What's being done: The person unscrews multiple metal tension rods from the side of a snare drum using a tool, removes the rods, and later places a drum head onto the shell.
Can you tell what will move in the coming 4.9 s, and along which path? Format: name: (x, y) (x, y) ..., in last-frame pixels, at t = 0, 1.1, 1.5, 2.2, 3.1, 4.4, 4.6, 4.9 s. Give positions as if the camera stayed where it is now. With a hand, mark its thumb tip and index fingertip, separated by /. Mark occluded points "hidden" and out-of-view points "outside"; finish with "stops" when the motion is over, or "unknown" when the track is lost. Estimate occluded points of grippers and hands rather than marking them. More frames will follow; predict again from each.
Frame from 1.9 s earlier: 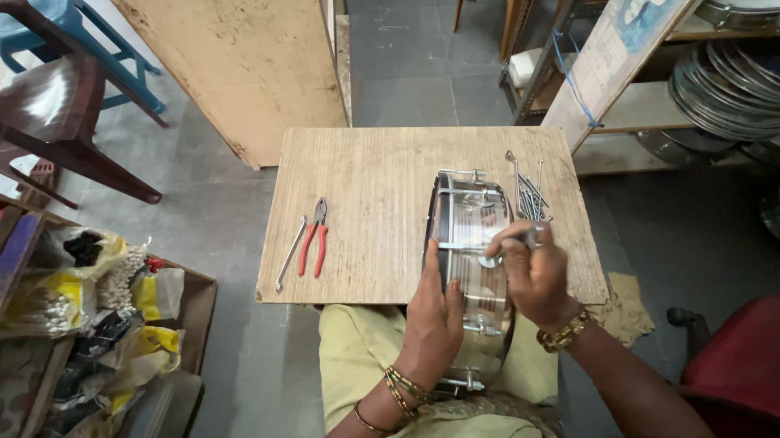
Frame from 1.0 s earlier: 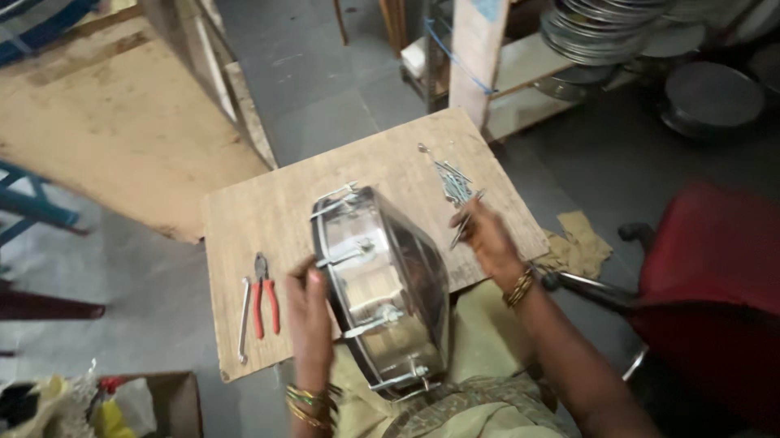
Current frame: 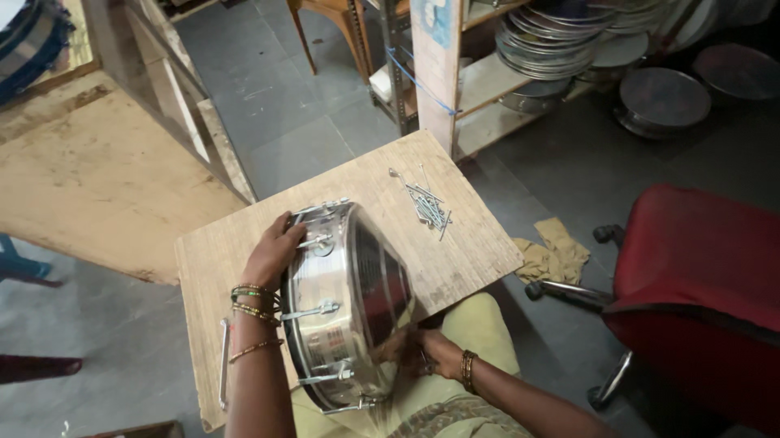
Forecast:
steel drum with printed head: (346, 304) (354, 311) (347, 319) (340, 323) (334, 326) (334, 321) (333, 332) (343, 334)
open-ended steel wrench: (424, 358) (432, 296) (435, 275) (375, 259) (342, 258) (335, 255) (323, 251) (327, 253)
left hand: (304, 222)/(293, 211) (297, 323)/(271, 298) (306, 318)/(282, 285) (311, 324)/(282, 290) (317, 334)/(274, 307) (319, 333)/(277, 306) (319, 336)/(274, 312) (324, 339)/(282, 311)
right hand: (410, 332)/(402, 347) (409, 281)/(394, 290) (426, 268)/(434, 271) (370, 252)/(371, 223) (333, 254)/(325, 227) (327, 256)/(317, 221) (310, 252)/(298, 215) (312, 254)/(298, 218)

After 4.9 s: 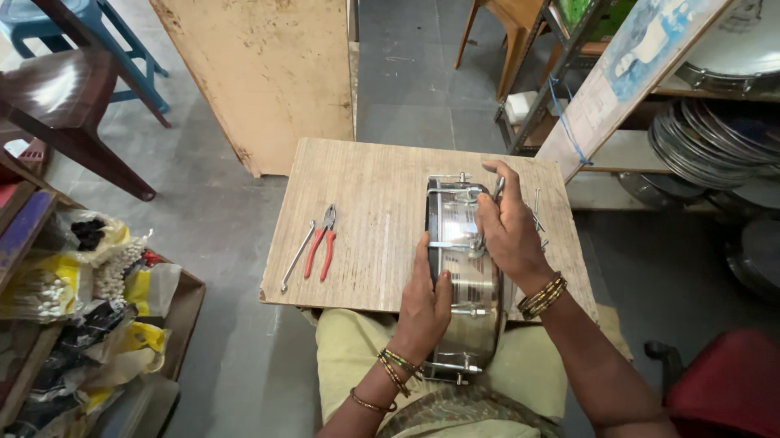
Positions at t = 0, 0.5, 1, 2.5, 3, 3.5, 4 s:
open-ended steel wrench: (494, 204) (540, 238) (492, 185) (480, 173) (486, 163) (486, 188) (479, 165)
left hand: (445, 273)/(422, 233) (450, 226)/(429, 189) (445, 233)/(434, 193) stops
right hand: (480, 199)/(486, 164) (545, 224)/(566, 198) (484, 173)/(494, 146) (473, 168)/(478, 138) (476, 149)/(475, 130) (482, 174)/(492, 150) (472, 152)/(472, 128)

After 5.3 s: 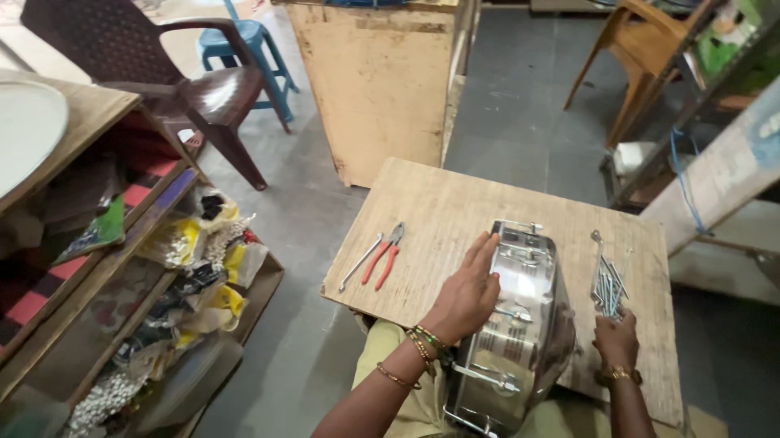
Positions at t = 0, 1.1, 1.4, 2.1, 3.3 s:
steel drum with printed head: (514, 328) (570, 337) (564, 338) (498, 305) (481, 300)
left hand: (494, 276)/(490, 233) (473, 360)/(481, 370) (465, 350)/(472, 355) (419, 296)/(416, 280) (411, 304)/(417, 303)
right hand: (595, 312)/(616, 303) (660, 305)/(638, 288) (627, 287)/(591, 273) (608, 334)/(592, 329) (565, 329)/(598, 322)

